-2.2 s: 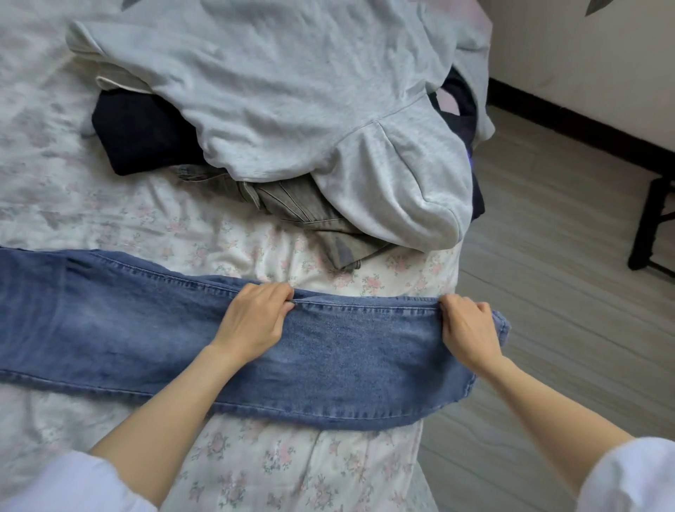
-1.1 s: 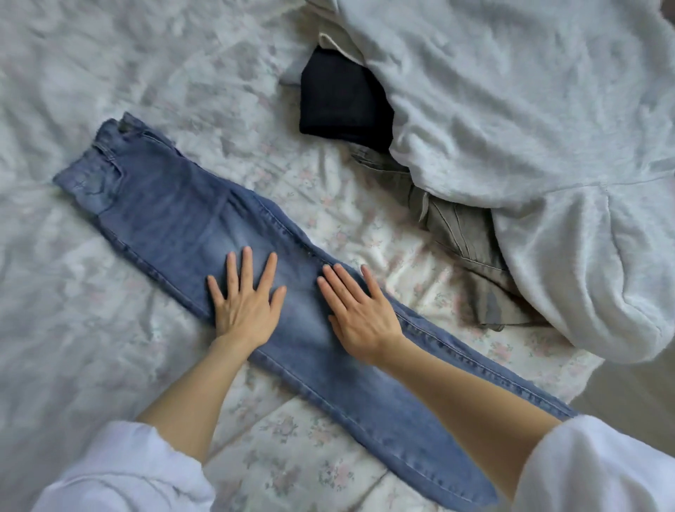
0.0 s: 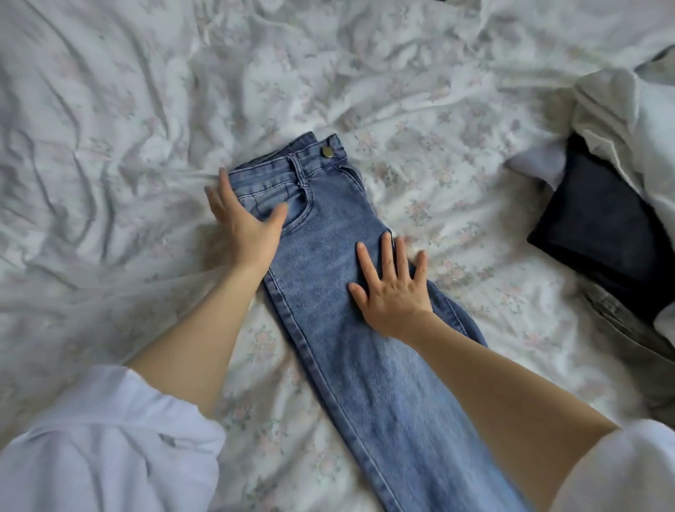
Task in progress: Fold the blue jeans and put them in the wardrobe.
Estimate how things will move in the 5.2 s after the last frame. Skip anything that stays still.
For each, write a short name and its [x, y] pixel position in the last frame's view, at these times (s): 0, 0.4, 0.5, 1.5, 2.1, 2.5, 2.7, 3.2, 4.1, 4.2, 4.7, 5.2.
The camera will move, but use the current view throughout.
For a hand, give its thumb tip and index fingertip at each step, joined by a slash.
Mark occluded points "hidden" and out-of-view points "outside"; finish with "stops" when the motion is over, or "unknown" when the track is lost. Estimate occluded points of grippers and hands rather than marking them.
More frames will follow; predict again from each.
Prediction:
blue jeans: [406, 396] [423, 404] [441, 428] outside outside outside outside [479, 505] outside outside outside outside
left hand: [285, 203]/[224, 172] [310, 195]/[305, 174] [339, 242]/[334, 224] [393, 435]/[380, 426] [395, 390]/[358, 312] [398, 437]/[352, 356] [397, 431]/[355, 351] [356, 331]/[333, 297] [316, 267]/[332, 220] [344, 326]/[368, 274] outside outside
right hand: [351, 279]/[361, 238] [419, 223]/[399, 231] [475, 201]/[439, 211] [464, 385]/[443, 309] [395, 372]/[391, 316] [409, 422]/[409, 361] [406, 417]/[407, 355] [439, 349]/[422, 303] [462, 227]/[443, 194] [500, 308]/[486, 269] outside outside

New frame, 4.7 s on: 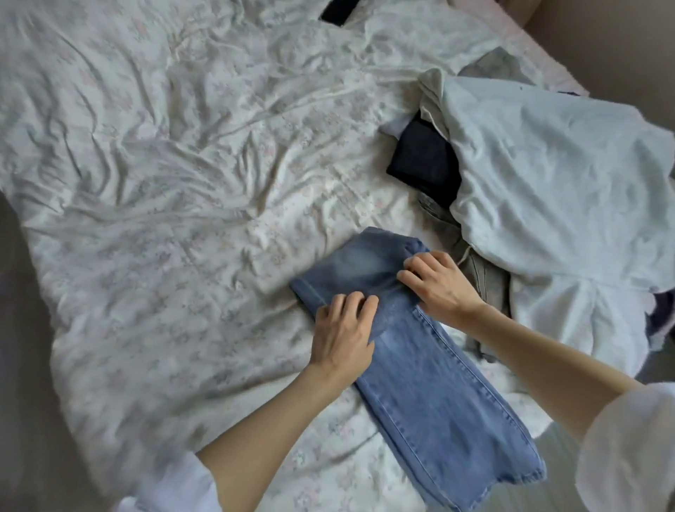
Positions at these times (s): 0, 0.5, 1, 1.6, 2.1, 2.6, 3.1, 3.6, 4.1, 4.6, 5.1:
blue jeans: [411, 354] [411, 366] [406, 362] [411, 351] [379, 333] [396, 361] [395, 366] stops
left hand: [370, 353]/[370, 304] [384, 380]/[384, 352] [341, 306]/[318, 285] [341, 297]/[344, 273] [313, 267]/[307, 246] [394, 442]/[408, 411] [386, 428]/[392, 387] [388, 348]/[382, 313] [412, 331]/[415, 295] [399, 320]/[396, 276] [383, 327]/[375, 309]
right hand: [425, 294]/[406, 277] [431, 360]/[418, 341] [405, 329]/[401, 298] [383, 269]/[371, 241] [379, 238]/[372, 226] [474, 384]/[455, 358] [454, 427]/[456, 400] [399, 393]/[416, 363] [413, 358]/[427, 331] [434, 371]/[458, 347] [436, 397]/[444, 410]

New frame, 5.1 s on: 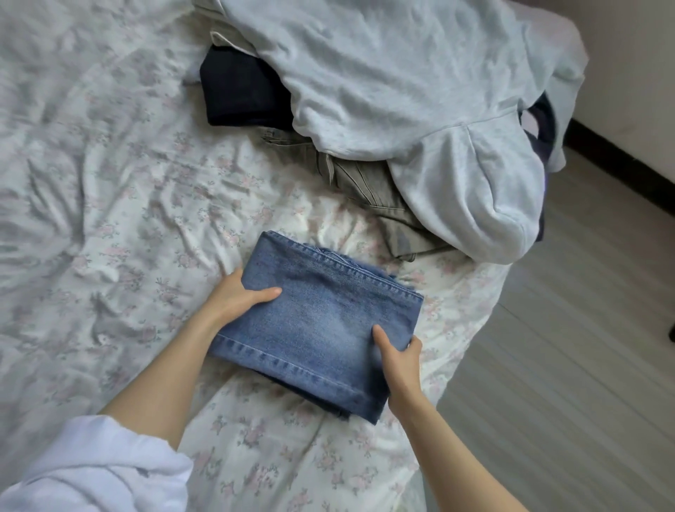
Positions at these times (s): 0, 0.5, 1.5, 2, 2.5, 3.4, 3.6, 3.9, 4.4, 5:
blue jeans: [320, 322] [260, 324] hidden hidden hidden hidden hidden hidden hidden hidden
left hand: [284, 288]/[272, 275] [201, 321]/[201, 311] unknown
right hand: [374, 326]/[393, 332] [319, 297]/[337, 278] unknown

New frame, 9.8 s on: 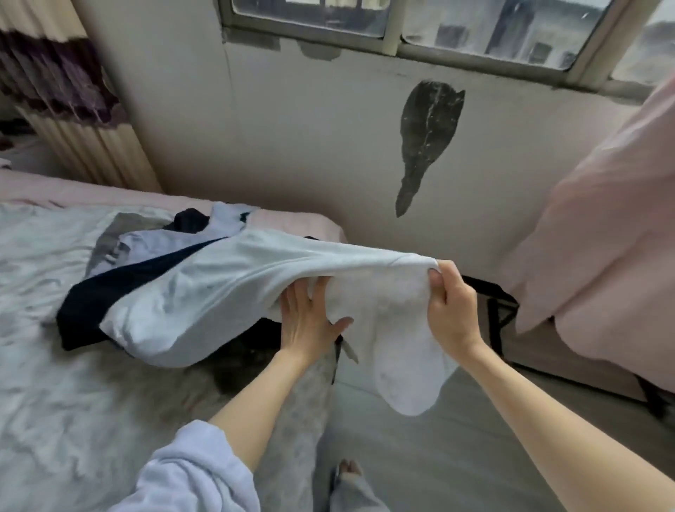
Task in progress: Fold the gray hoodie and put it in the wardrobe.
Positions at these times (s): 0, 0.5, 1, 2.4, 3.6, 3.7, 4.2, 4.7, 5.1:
gray hoodie with dog print: [285, 285] [570, 490] outside outside outside outside outside outside outside
left hand: [351, 321]/[326, 269] [620, 420]/[556, 348] outside outside outside outside outside unknown
right hand: [436, 272]/[428, 279] outside outside outside outside outside outside/[671, 410] [298, 432]/[281, 399] outside

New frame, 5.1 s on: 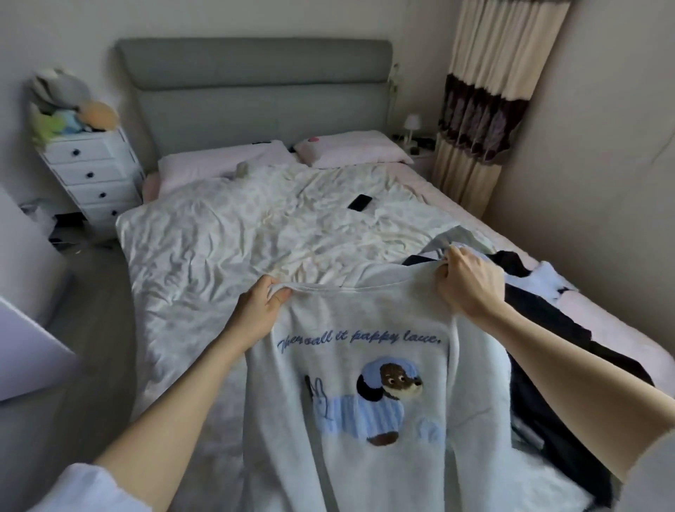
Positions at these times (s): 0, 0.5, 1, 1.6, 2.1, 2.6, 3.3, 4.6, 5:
gray hoodie with dog print: [371, 417] [338, 362] [342, 388] [352, 401] [335, 400] [332, 406] [309, 408] [332, 398] [344, 407]
left hand: [288, 286]/[283, 289] [274, 294]/[260, 295] [284, 361]/[270, 365] [297, 480]/[293, 494] [187, 465]/[169, 449] outside outside [246, 371]/[248, 371] [295, 490]/[285, 507]
right hand: [449, 256]/[451, 260] [368, 274]/[365, 257] [363, 359]/[365, 342] [341, 441]/[335, 414] [249, 450]/[245, 435] [209, 468]/[218, 468] [203, 446]/[187, 435] [357, 342]/[360, 331] outside/[341, 493]

